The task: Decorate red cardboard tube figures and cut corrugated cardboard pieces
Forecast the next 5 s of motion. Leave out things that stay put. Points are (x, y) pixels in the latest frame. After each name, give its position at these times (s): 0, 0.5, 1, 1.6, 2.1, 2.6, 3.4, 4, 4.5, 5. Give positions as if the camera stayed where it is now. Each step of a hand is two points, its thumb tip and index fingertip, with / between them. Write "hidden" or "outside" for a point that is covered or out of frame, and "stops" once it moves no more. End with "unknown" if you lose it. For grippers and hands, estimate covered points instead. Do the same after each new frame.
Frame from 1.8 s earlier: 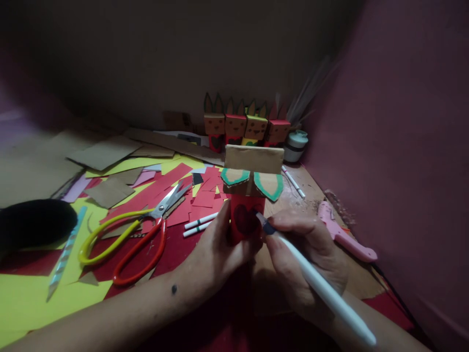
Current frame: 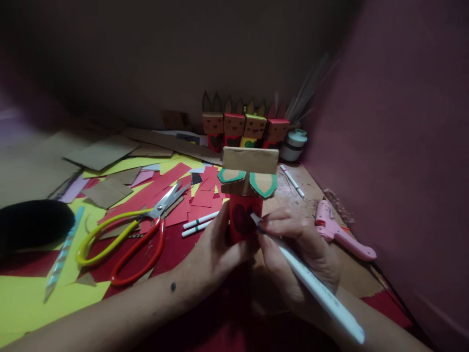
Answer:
red tube figure with cardboard head and purple heart: (247, 196) (247, 196) (247, 196) (249, 196) (248, 195) (249, 195) (250, 198) (244, 193) (239, 190) (227, 187)
white marker with dark blue band: (308, 278) (307, 278) (305, 280) (307, 281) (310, 280) (308, 280) (302, 283) (333, 277) (325, 252) (312, 254)
left hand: (264, 234)/(256, 211) (263, 235)/(255, 210) (261, 234)/(254, 210) (261, 236)/(255, 205) (262, 233)/(255, 208) (259, 234)/(255, 208) (260, 237)/(255, 204) (263, 239)/(264, 229) (258, 237)/(262, 204) (242, 228)/(249, 209)
right hand: (263, 238)/(264, 238) (263, 238)/(263, 238) (261, 240)/(260, 243) (261, 239)/(259, 245) (263, 239)/(263, 242) (265, 239)/(262, 246) (259, 242)/(253, 249) (280, 241)/(283, 231) (274, 223)/(276, 214) (270, 225)/(278, 217)

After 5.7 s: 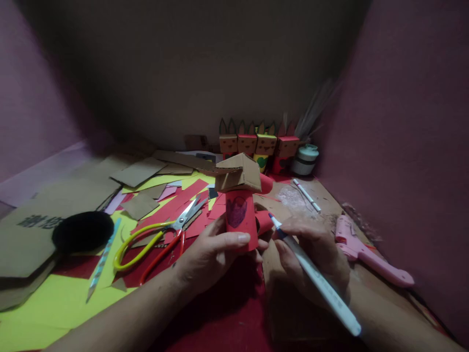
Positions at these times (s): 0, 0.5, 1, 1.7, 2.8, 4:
red tube figure with cardboard head and purple heart: (240, 198) (253, 213) (255, 214) (250, 200) (301, 185) (295, 184)
white marker with dark blue band: (314, 274) (332, 287) (327, 291) (368, 262) (436, 254) (372, 284)
left hand: (253, 238)/(262, 227) (267, 254)/(267, 232) (269, 255)/(268, 229) (265, 239)/(263, 216) (294, 180)/(273, 182) (211, 247)/(219, 248)
right hand: (276, 247)/(283, 232) (281, 253)/(285, 243) (275, 257)/(279, 248) (305, 231)/(310, 228) (382, 216)/(382, 216) (326, 257)/(320, 259)

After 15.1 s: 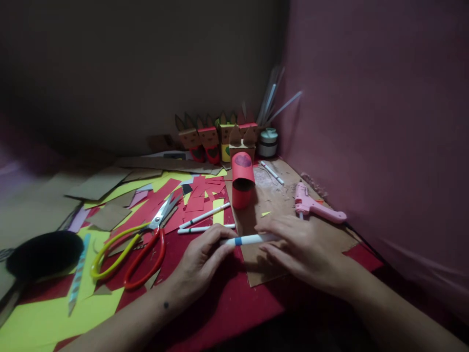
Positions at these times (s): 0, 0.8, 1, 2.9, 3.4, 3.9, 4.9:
red tube figure with cardboard head and purple heart: (243, 164) (243, 164) (243, 164) (234, 167) (228, 187) (231, 190) (230, 191)
white marker with light blue band: (251, 240) (282, 261) hidden (292, 197) (284, 226) (283, 226) (277, 226)
left hand: (232, 241)/(237, 243) (248, 276)/(246, 289) (240, 255)/(228, 275) (222, 181)/(236, 182) (219, 204)/(232, 202) (224, 205)/(234, 209) (226, 209)/(236, 211)
right hand: (264, 248)/(255, 237) (262, 259)/(263, 284) unknown

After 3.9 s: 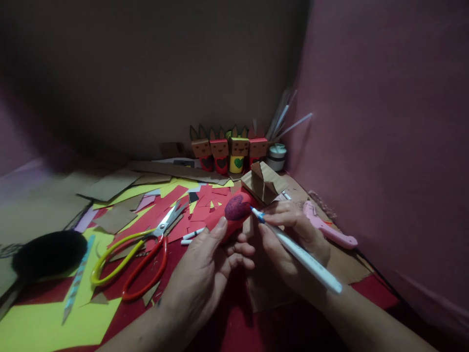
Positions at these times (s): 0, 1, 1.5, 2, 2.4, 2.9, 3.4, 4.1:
right hand: (265, 226)/(266, 228) (260, 229)/(260, 224) (259, 231)/(258, 226) (259, 234)/(257, 229) (261, 231)/(260, 229) stops

